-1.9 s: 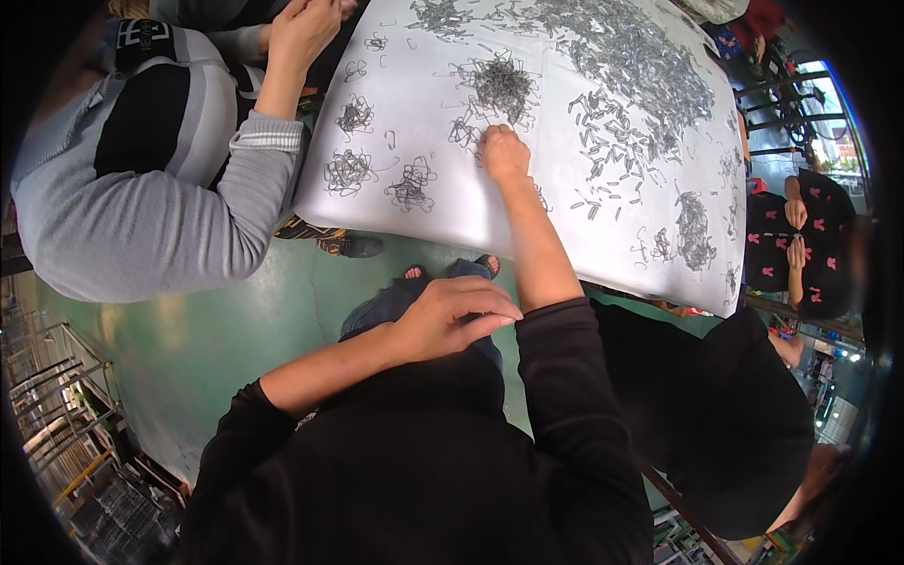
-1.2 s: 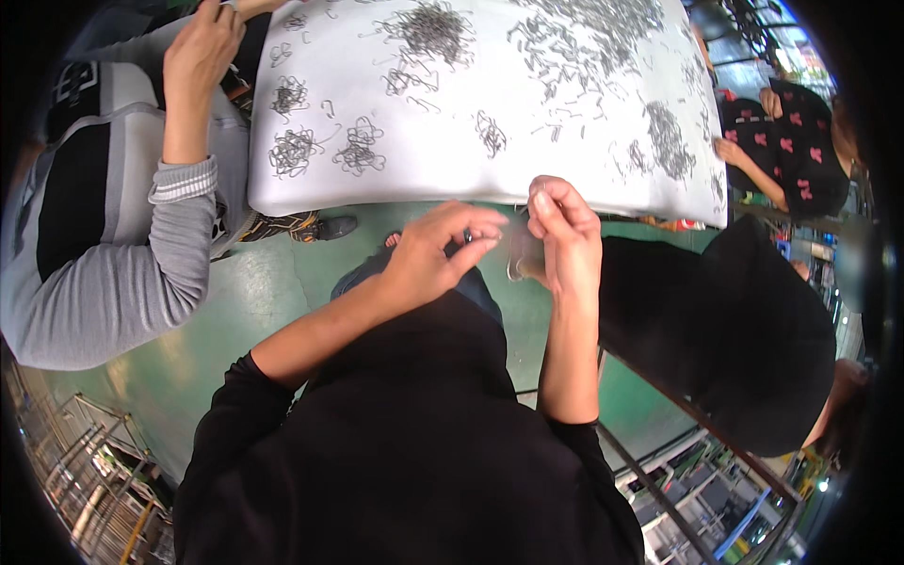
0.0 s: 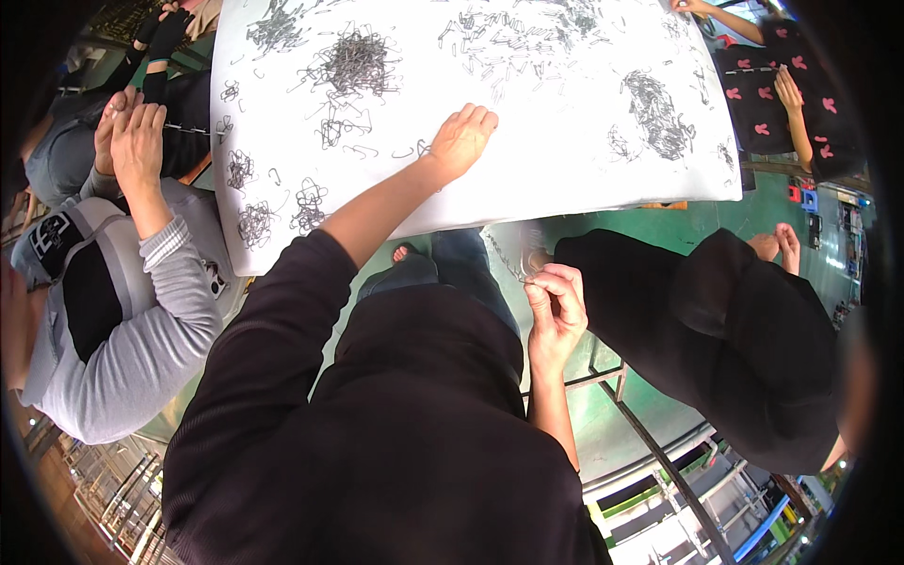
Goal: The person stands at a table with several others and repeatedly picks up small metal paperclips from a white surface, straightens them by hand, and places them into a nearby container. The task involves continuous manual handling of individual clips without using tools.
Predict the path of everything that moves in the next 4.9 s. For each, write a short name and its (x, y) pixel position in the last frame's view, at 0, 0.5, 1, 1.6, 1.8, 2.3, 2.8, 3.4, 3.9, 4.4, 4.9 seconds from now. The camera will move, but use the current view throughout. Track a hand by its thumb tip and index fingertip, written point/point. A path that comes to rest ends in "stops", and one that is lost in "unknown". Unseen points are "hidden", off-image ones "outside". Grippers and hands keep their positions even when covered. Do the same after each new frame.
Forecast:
chain of linked metal clips: (506, 260) (441, 273) (407, 260) (384, 279) (386, 281) (427, 280) (465, 269) (503, 260) (479, 261) (456, 262) (383, 247)
bent wire hook: hidden hidden hidden hidden (383, 152) (403, 156) (478, 273) hidden hidden hidden hidden
small flat metal clip: hidden (452, 231) (402, 255) hidden hidden hidden hidden hidden hidden hidden hidden
left hand: (491, 133)/(488, 128) (447, 235)/(449, 230) (393, 267)/(399, 258) (403, 277)/(403, 266) (407, 279)/(408, 267) (424, 282)/(427, 272) (460, 269)/(466, 249) (482, 159)/(480, 145) (475, 157)/(479, 147) (459, 243)/(464, 235) (400, 244)/(404, 231)
right hand: (525, 282)/(530, 279) (463, 278)/(466, 269) (425, 266)/(432, 249) (375, 143)/(381, 140) (389, 153)/(395, 150) (409, 159)/(411, 157) (483, 275)/(488, 272) (513, 272)/(525, 268) (483, 260)/(488, 258) (459, 260)/(467, 254) (414, 256)/(416, 237)

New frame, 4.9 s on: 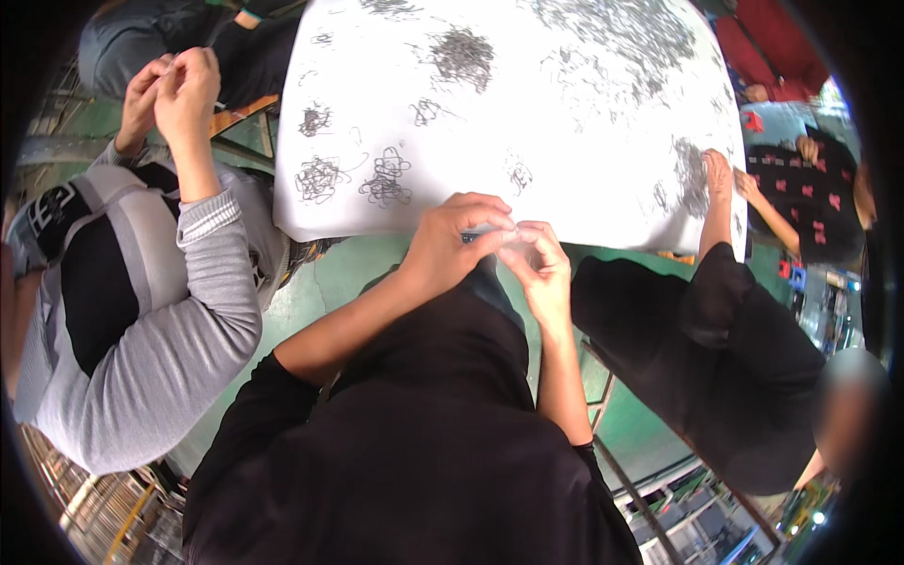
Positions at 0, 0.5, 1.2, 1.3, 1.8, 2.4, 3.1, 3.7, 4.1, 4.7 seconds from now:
chain of linked metal clips: (477, 234) (492, 244) (513, 260) (525, 258) (583, 262) (578, 257) (545, 255) (518, 266) (527, 271) (557, 276)
bent wire hook: hidden hidden hidden hidden hidden hidden hidden (462, 112) (507, 145) (575, 277)
left hand: (504, 234)/(509, 223) (498, 257)/(500, 244) (528, 266)/(540, 255) (536, 266)/(548, 255) (576, 186)/(581, 169) (578, 171)/(580, 167) (544, 256)/(549, 248) (515, 274)/(520, 263) (521, 278)/(528, 266) (548, 282)/(557, 275)
right hand: (500, 251)/(507, 233) (462, 135)/(460, 134) (556, 268)/(561, 260) (566, 264)/(570, 260) (588, 277)/(597, 276) (583, 275)/(589, 274) (537, 266)/(545, 262) (479, 117)/(471, 112) (510, 146)/(510, 146) (576, 281)/(579, 278)

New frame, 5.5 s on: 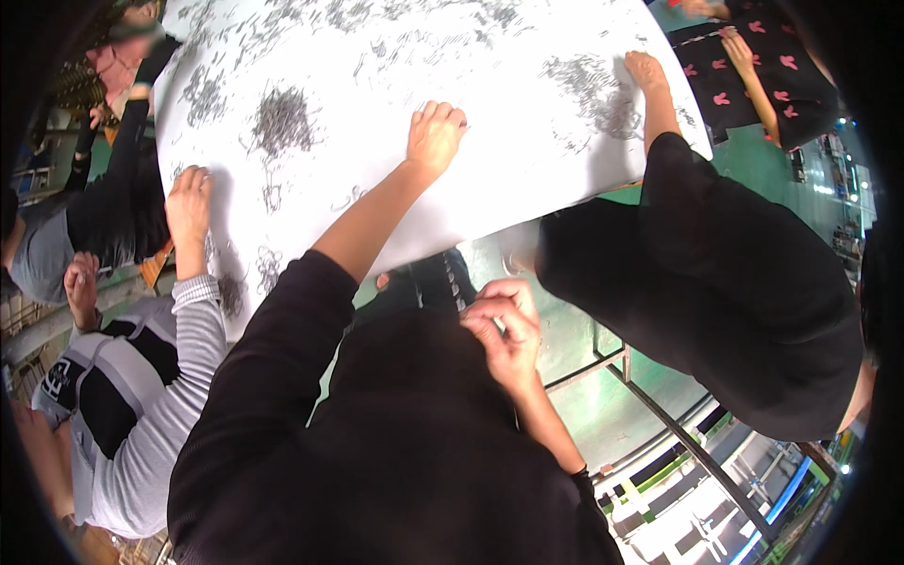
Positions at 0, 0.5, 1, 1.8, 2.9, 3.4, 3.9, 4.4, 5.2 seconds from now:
chain of linked metal clips: (453, 282) (431, 300) (396, 309) (342, 336) (440, 321) (452, 294) (430, 296) (398, 327) (351, 354)
small flat metal clip: hidden (451, 223) (397, 306) hidden hidden hidden hidden hidden hidden
small flat metal clip: hidden hidden hidden hidden hidden hidden (443, 211) (403, 320) hidden
left hand: (464, 130)/(464, 124) (447, 235)/(450, 222) (386, 316)/(392, 305) (368, 326)/(367, 317) (436, 316)/(444, 300) (452, 119)/(446, 116) (436, 219)/(438, 214) (393, 328)/(398, 317) (370, 350)/(363, 337)
right hand: (464, 317)/(467, 313) (445, 318)/(446, 313) (402, 321)/(402, 318) (322, 174)/(325, 167) (460, 323)/(464, 321) (465, 321)/(473, 318) (440, 312)/(444, 307) (405, 331)/(411, 325) (315, 210)/(304, 189)

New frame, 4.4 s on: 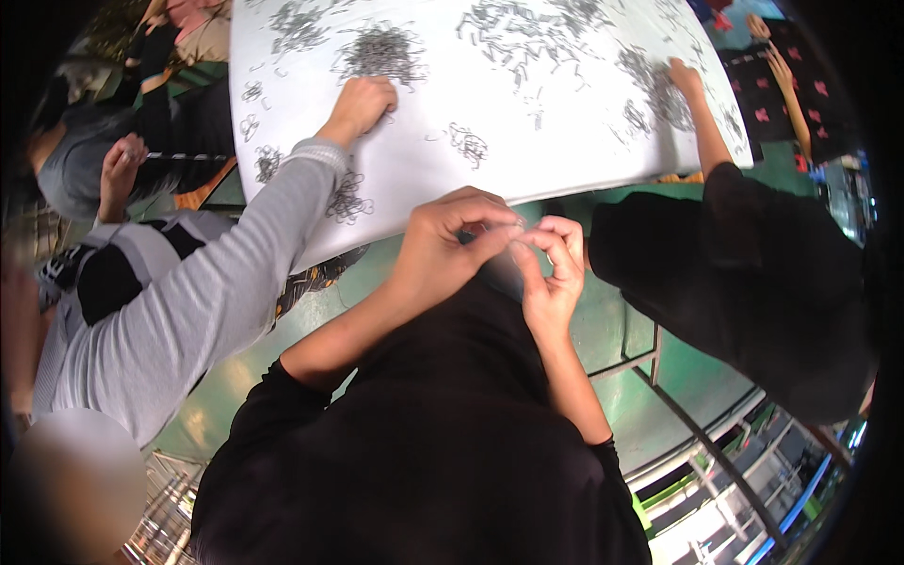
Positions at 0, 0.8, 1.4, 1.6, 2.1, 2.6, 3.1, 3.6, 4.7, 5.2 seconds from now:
chain of linked metal clips: (508, 236) (450, 262) (436, 264) (440, 268) (484, 254) (526, 242) (559, 227) (565, 216) (538, 211) (556, 257)
bent wire hook: hidden hidden hidden (377, 127) (482, 161) (546, 252) (568, 246) (592, 222) hidden hidden
left hand: (508, 232)/(514, 221) (475, 258)/(471, 241) (461, 258)/(457, 243) (465, 260)/(460, 245) (483, 261)/(487, 251) (514, 248)/(522, 234) (549, 233)/(562, 221) (539, 170)/(546, 150) (537, 197)/(538, 186) (550, 241)/(560, 236)
right hand: (511, 245)/(518, 239) (400, 145)/(389, 124) (360, 118)/(363, 111) (385, 123)/(386, 120) (486, 152)/(482, 152) (552, 247)/(556, 242) (574, 232)/(578, 227) (578, 236)/(585, 230) (537, 234)/(542, 230) (548, 279)/(550, 279)

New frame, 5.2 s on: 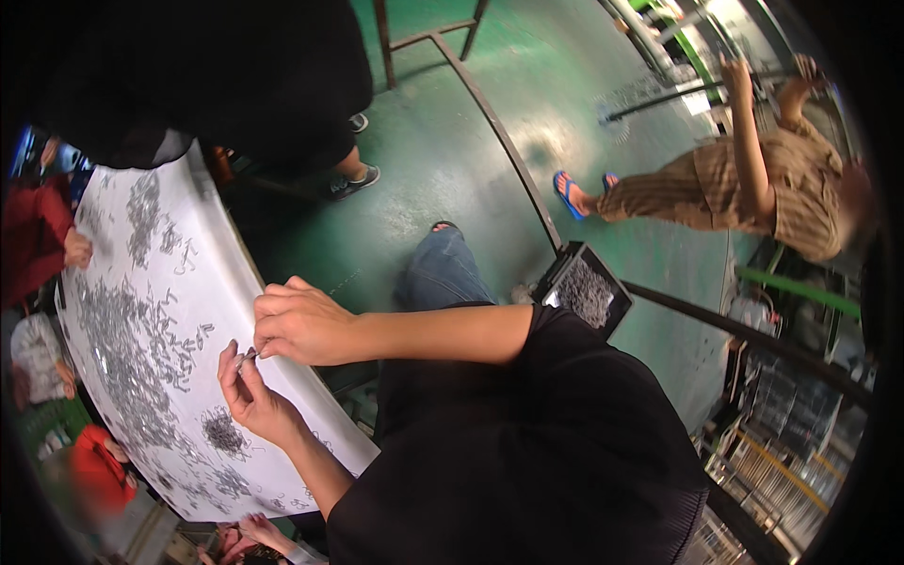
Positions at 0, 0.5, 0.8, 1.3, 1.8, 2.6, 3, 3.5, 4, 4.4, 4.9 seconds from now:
chain of linked metal clips: (251, 353) (357, 305) (371, 284) (347, 285) (329, 355) (335, 415) (338, 442) (325, 442) (311, 443) (298, 443) (282, 421)
black plastic bin: (581, 292) (581, 292) (581, 292) (578, 299) (544, 254) (348, 271) (167, 421) (46, 378) (37, 339) (64, 452) (64, 452)
left hand: (244, 362)/(239, 353) (281, 352)/(273, 338) (281, 340)/(274, 326) (276, 357)/(267, 344) (313, 390)/(305, 389) (349, 435)/(342, 443) (351, 442)/(344, 449) (337, 440)/(335, 449) (310, 440)/(306, 450) (300, 439)/(296, 446) (287, 419)/(279, 427)
right hand: (267, 357)/(269, 351) (455, 269)/(451, 269) (544, 308)/(530, 329) (555, 322)/(554, 322) (552, 300)/(550, 291) (460, 204)/(450, 200) (232, 234)/(231, 230) (56, 250)/(58, 248) (32, 233)/(39, 239) (185, 358)/(184, 361) (238, 391)/(234, 382)

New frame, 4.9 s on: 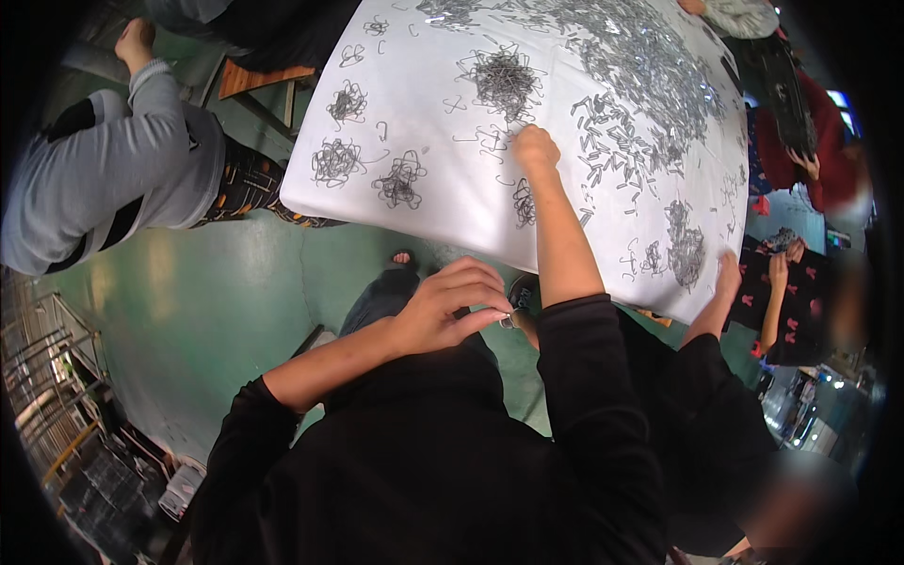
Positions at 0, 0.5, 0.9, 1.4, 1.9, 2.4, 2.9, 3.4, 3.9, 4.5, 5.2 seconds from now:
chain of linked metal clips: (504, 316) (493, 322) (514, 306) (557, 299) (578, 307) (583, 304) (552, 295) (516, 265) (532, 295) (517, 287) (512, 286)
bent wire hook: hidden (520, 149) (560, 237) (566, 308) (591, 322) hidden hidden hidden hidden hidden hidden
small flat metal clip: hidden hidden hidden hidden hidden hidden (590, 264) (565, 281) hidden hidden hidden
left hand: (499, 319)/(503, 308) (490, 323)/(492, 315) (506, 307)/(514, 304) (547, 300)/(561, 297) (573, 235)/(583, 230) (581, 202)/(584, 197) (585, 268)/(584, 263) (551, 284)/(555, 277) (523, 298)/(528, 287) (514, 294)/(511, 282) (507, 291)/(507, 280)
right hand: (515, 137)/(523, 137) (524, 145)/(523, 147) (567, 232)/(563, 228) (570, 313)/(572, 310) (581, 323)/(586, 324) (583, 325)/(590, 326) (563, 307)/(569, 307) (538, 288)/(545, 288) (529, 193)/(528, 189) (507, 118)/(515, 119) (530, 102)/(529, 97)

